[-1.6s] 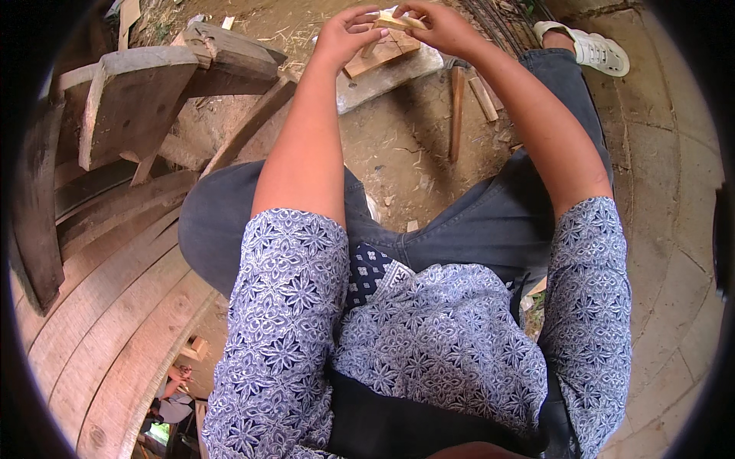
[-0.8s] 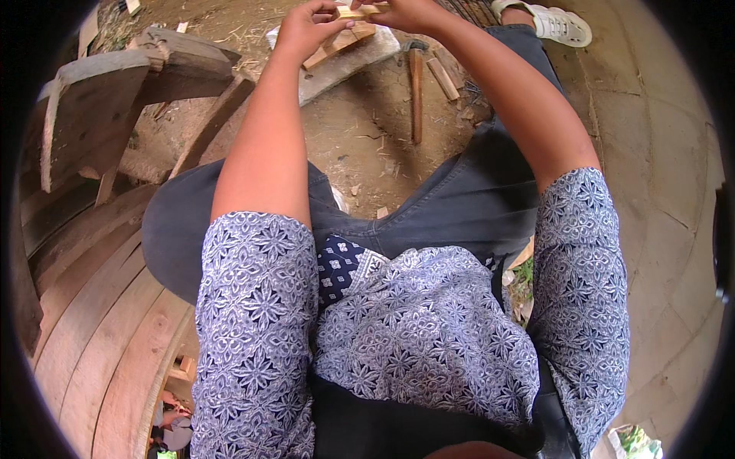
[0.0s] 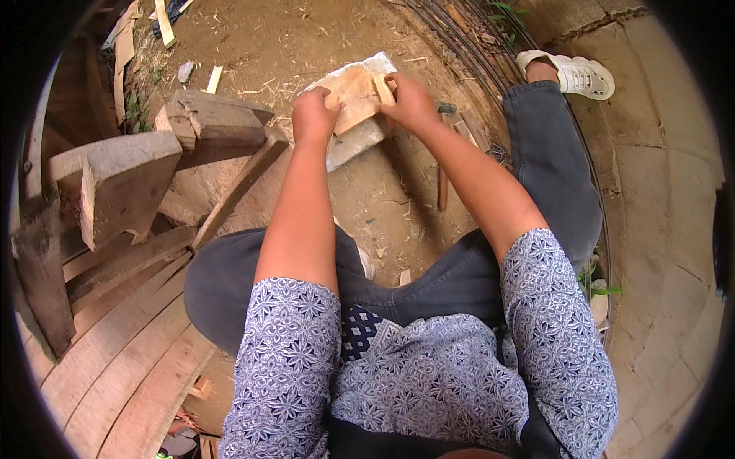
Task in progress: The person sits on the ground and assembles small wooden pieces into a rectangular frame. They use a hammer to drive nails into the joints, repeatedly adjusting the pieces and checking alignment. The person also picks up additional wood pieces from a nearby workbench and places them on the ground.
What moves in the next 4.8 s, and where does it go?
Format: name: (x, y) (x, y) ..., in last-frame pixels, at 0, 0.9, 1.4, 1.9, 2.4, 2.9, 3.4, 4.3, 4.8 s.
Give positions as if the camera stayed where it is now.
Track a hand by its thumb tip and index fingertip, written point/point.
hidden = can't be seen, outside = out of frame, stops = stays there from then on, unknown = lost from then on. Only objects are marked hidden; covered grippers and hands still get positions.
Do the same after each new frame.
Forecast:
claw hammer with wooden handle: (442, 166) (442, 166) (447, 137) (441, 103) (421, 119) (431, 103) (435, 102) (437, 183) (437, 183)
short wooden strip with a grey face: (384, 90) (384, 73) (361, 78) (374, 79) (376, 78) (374, 80) (376, 81) (372, 77) (390, 81)
short pale wooden strip: (331, 101) (319, 120) stops
left hand: (340, 104)/(327, 92) (386, 87)/(376, 67) (375, 81)/(364, 76) (393, 83)/(374, 81) (392, 80)/(373, 76) (393, 83)/(371, 80) (391, 86)/(375, 81) (392, 79)/(368, 74) (397, 86)/(377, 77)
right hand: (379, 106)/(390, 82) (439, 130)/(450, 140) (440, 142)/(454, 134) (437, 96)/(440, 108) (418, 102)/(422, 108) (411, 100)/(418, 97) (417, 107)/(422, 96) (461, 161)/(466, 167) (499, 149)/(502, 149)

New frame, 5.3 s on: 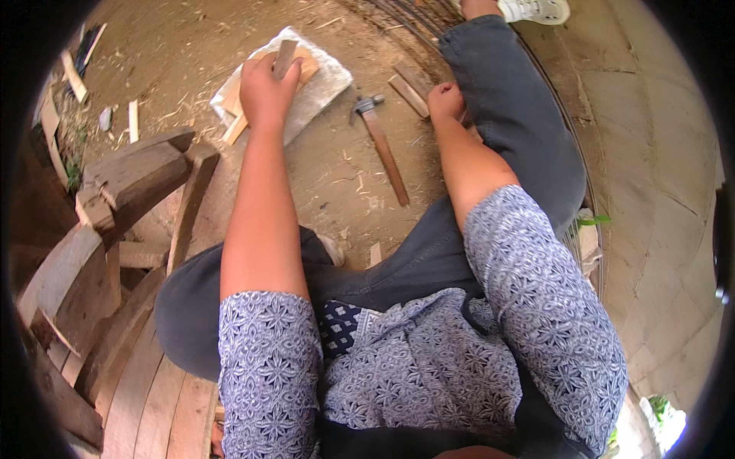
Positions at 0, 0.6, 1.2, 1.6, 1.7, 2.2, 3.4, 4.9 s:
small metal nail: hidden outside (320, 37) (305, 40) (295, 45) (279, 50) stops
left hand: (299, 62)/(276, 57) (286, 65)/(264, 60) (282, 75)/(269, 62) (275, 75)/(262, 64) (275, 74)/(261, 64) (286, 65)/(267, 48) (284, 58)/(275, 50) (277, 60)/(277, 52)
right hand: (437, 85)/(442, 83) outside (325, 35)/(321, 34) (308, 35)/(307, 34) (297, 40)/(298, 37) (281, 49)/(284, 40) (281, 48)/(280, 41) (283, 48)/(283, 46)

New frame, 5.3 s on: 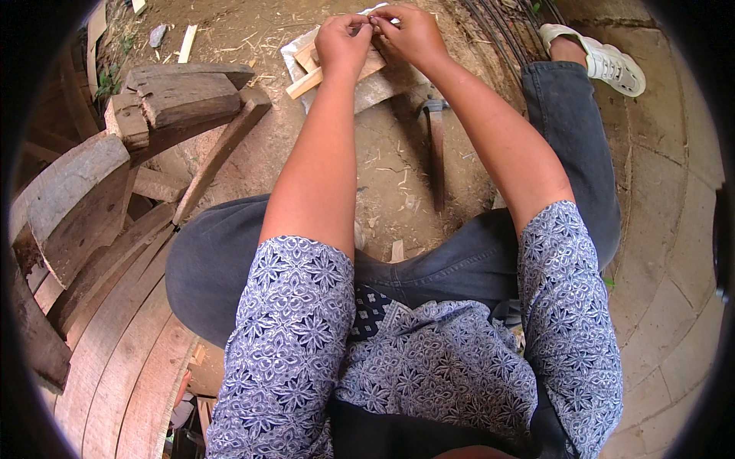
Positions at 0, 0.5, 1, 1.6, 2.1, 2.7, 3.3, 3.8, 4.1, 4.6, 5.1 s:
claw hammer with wooden handle: (436, 149) (436, 149) (436, 154) (464, 40) (428, 29) (413, 72) (428, 53) (418, 49) (420, 55) (420, 47) (417, 74)
left hand: (370, 27)/(365, 23) (370, 24)/(363, 22) (371, 23)/(362, 21) (371, 23)/(366, 21) (373, 27)/(369, 24) (371, 24)/(364, 21) (370, 28)/(367, 25) (374, 26)/(365, 24) (373, 28)/(365, 26) (375, 29)/(368, 28) (377, 36)/(353, 13)
right hand: (376, 22)/(375, 19) (432, 70)/(446, 81) (428, 146)/(447, 141) (441, 38)/(446, 38) (409, 20)/(415, 17) (401, 58)/(405, 57) (410, 38)/(410, 39) (402, 38)/(404, 40) (403, 40)/(405, 35) (400, 38)/(401, 30) (402, 58)/(401, 49)

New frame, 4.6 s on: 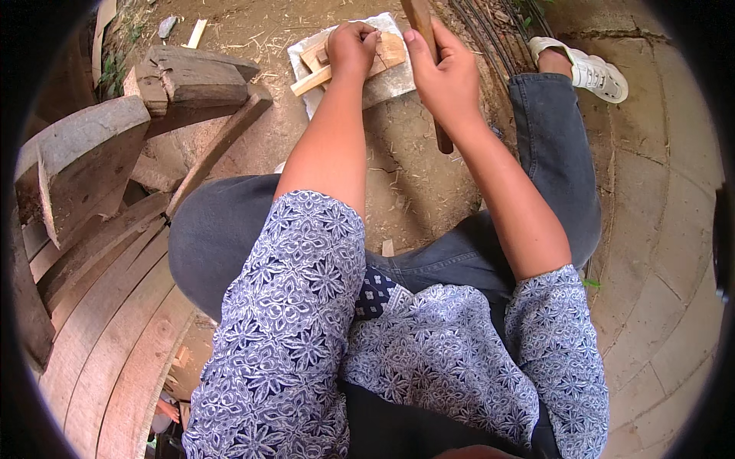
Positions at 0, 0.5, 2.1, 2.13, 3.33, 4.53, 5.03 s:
claw hammer with wooden handle: (427, 48) (419, 74) (428, 69) (433, 63) (415, 46) (398, 58) (408, 33)
short wooden strip with a grey face: (370, 39) (372, 36) (374, 37) (371, 38) (351, 30) stops
left hand: (380, 35)/(373, 34) (380, 41)/(360, 19) (371, 45)/(358, 23) (371, 48)/(357, 25) (361, 36)/(349, 25) stops
right hand: (407, 42)/(407, 35) (405, 61)/(405, 53) (412, 62)/(411, 60) (416, 62)/(415, 61) (403, 36)/(403, 22) (386, 45)/(388, 36) (391, 31)/(393, 20)

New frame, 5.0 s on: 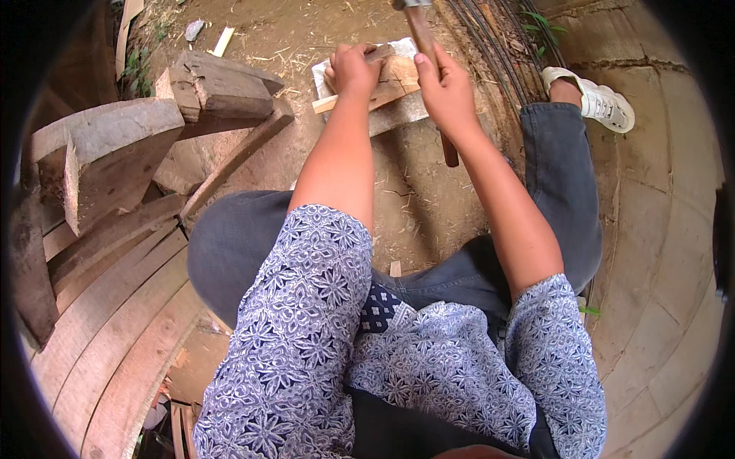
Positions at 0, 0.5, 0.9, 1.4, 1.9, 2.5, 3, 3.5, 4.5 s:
claw hammer with wooden handle: (430, 63) (449, 89) (441, 99) (429, 95) (443, 60) (417, 64) (415, 61) (415, 64) (409, 62)
short wooden strip with a grey face: (377, 54) (372, 34) (368, 60) (347, 76) (376, 25) (421, 7) (483, 36) (474, 64) (382, 29)
short pale wooden strip: (327, 103) (327, 103) (327, 103) (375, 93) (400, 19) (384, 52) (380, 54) (385, 58) (381, 53)
small metal nail: hidden hidden hidden hidden hidden hidden outside (454, 32) hidden
left hand: (382, 61)/(371, 50) (379, 35)/(370, 36) (375, 68)/(360, 53) (358, 91)/(347, 70) (408, 21)/(404, 11) outside/(460, 7) (482, 25)/(492, 19) (446, 101)/(477, 39) (396, 45)/(387, 17)
right hand: (414, 61)/(416, 49) (444, 70)/(436, 76) (437, 84)/(429, 90) (414, 79)/(413, 86) (408, 55)/(426, 36) (389, 70)/(407, 45) (389, 71)/(403, 49) (391, 72)/(402, 50) (386, 73)/(401, 42)

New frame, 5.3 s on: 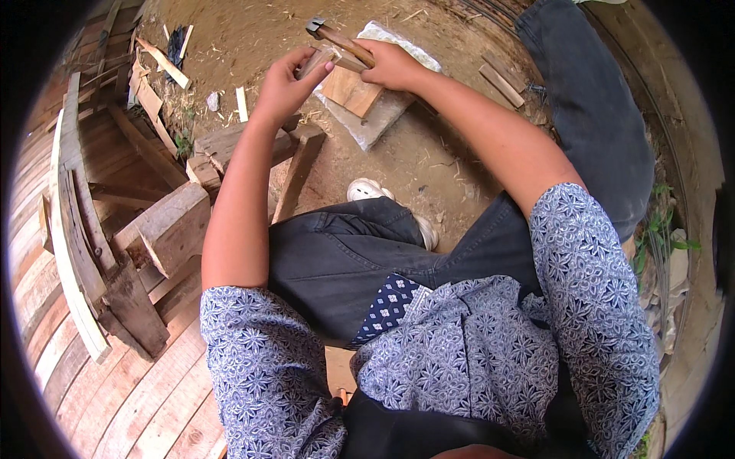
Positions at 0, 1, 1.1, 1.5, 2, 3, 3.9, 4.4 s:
left hand: (334, 66)/(320, 56) (318, 65)/(314, 70) (317, 66)/(313, 69) (317, 70)/(310, 62) (325, 75)/(319, 66) (310, 65)/(307, 54) (318, 66)/(312, 59) (323, 67)/(312, 55)

